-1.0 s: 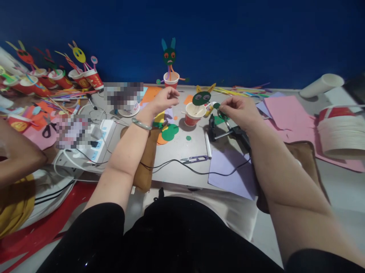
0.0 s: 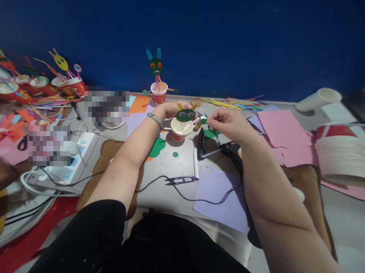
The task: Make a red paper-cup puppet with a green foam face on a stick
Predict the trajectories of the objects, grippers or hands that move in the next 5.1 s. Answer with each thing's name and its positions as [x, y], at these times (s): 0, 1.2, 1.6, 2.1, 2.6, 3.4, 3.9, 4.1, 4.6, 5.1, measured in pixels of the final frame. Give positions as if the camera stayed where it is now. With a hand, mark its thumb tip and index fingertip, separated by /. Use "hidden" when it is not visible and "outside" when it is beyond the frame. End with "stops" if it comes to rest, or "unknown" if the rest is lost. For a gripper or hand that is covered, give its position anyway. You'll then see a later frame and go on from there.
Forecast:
left hand: [196, 121]/[195, 119] [196, 124]/[198, 122] [199, 125]/[198, 123] [197, 126]/[198, 125] [196, 125]/[197, 124] [197, 124]/[195, 124] [195, 125]/[197, 121] [195, 124]/[198, 122] [194, 126]/[197, 124] [195, 128]/[196, 126]

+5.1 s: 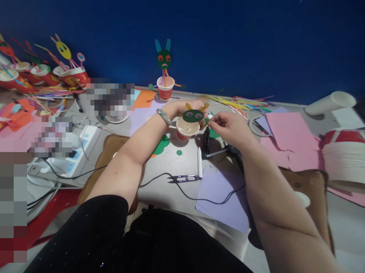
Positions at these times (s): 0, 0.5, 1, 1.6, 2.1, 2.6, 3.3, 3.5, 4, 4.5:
right hand: [203, 123]/[210, 126] [203, 123]/[210, 125] [205, 123]/[208, 126] [211, 125]/[210, 125] [203, 122]/[204, 121] [205, 125]/[201, 124] [205, 125]/[202, 126] [205, 126]/[200, 123] [208, 128]/[210, 130] [207, 127]/[210, 129]

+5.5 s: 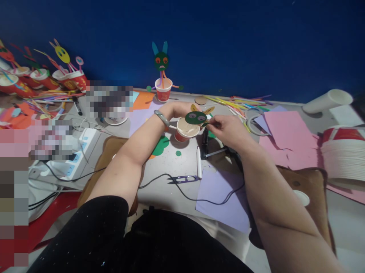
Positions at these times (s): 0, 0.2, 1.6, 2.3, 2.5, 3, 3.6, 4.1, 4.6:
small green foam circle: [178, 153] [178, 153] [178, 153] [178, 153] [178, 153] hidden hidden [184, 147] [181, 147]
yellow glue tube: hidden hidden [201, 123] [201, 123] [201, 123] [201, 123] [201, 122] [226, 123] [206, 144]
left hand: [200, 128]/[201, 125] [198, 126]/[199, 125] [181, 82]/[183, 82] [164, 156]/[165, 155] [169, 153]/[171, 147] [175, 149]/[176, 148] [176, 150]/[179, 150] [186, 147]/[182, 146] [186, 147]/[182, 143]
right hand: [208, 126]/[206, 128] [209, 127]/[205, 126] [181, 154]/[177, 150] [181, 153]/[178, 154] [198, 142]/[197, 141] [204, 124]/[209, 118] [201, 121]/[205, 122] [219, 114]/[230, 119] [200, 142]/[202, 139]

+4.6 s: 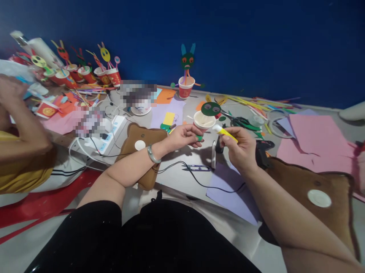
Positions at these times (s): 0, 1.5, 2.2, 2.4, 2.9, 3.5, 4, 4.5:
small green foam circle: [200, 138] [201, 137] [210, 147] [208, 143] [208, 144] [208, 145] [203, 137] [202, 139]
yellow glue tube: [226, 133] [222, 138] [208, 138] [203, 135] [200, 133] [200, 133] [221, 129] [214, 149]
left hand: [205, 138]/[200, 135] [201, 136]/[197, 138] [213, 145]/[204, 147] [210, 141]/[203, 146] [206, 142]/[203, 144] [205, 147]/[202, 146] [206, 137]/[200, 139] [201, 139]/[198, 141]
right hand: [219, 134]/[220, 133] [215, 138]/[220, 137] [205, 145]/[209, 142] [200, 148]/[208, 142] [205, 145]/[203, 150] [205, 144]/[202, 150] [219, 136]/[217, 132] [208, 150]/[208, 142]

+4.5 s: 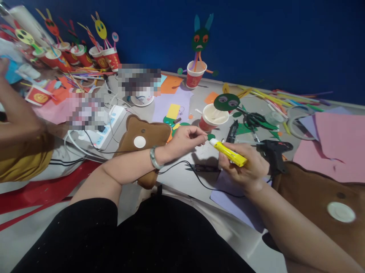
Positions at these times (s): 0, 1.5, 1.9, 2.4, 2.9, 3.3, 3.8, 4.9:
right hand: [218, 150]/[220, 143] [219, 150]/[221, 146] [215, 150]/[214, 148] [216, 149]/[215, 147] [215, 150]/[215, 147] [215, 150]/[215, 149] [218, 149]/[216, 147] [217, 150]/[217, 146]

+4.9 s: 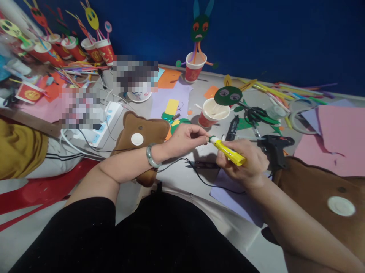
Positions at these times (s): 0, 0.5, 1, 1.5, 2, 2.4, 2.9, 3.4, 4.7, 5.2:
small green foam circle: [212, 139] [211, 137] [211, 139] [211, 137] [210, 139] [211, 139] [210, 136] [200, 117] [199, 117] [202, 119]
yellow glue tube: [228, 151] [227, 151] [227, 152] [225, 152] [226, 151] [225, 153] [227, 152] [218, 147] [213, 139] [209, 141]
left hand: [211, 138]/[208, 141] [210, 138]/[207, 140] [209, 138]/[207, 141] [210, 138]/[207, 140] [208, 138]/[207, 141] [208, 138]/[208, 141] [209, 135]/[206, 137] [199, 117]/[193, 119] stops
right hand: [217, 147]/[217, 143] [216, 147]/[214, 144] [216, 147]/[216, 144] [214, 148]/[212, 145] [214, 148]/[211, 142] [215, 148]/[212, 143] [216, 147]/[214, 145] [216, 155]/[208, 138] [204, 144]/[206, 131] [217, 133]/[219, 127]

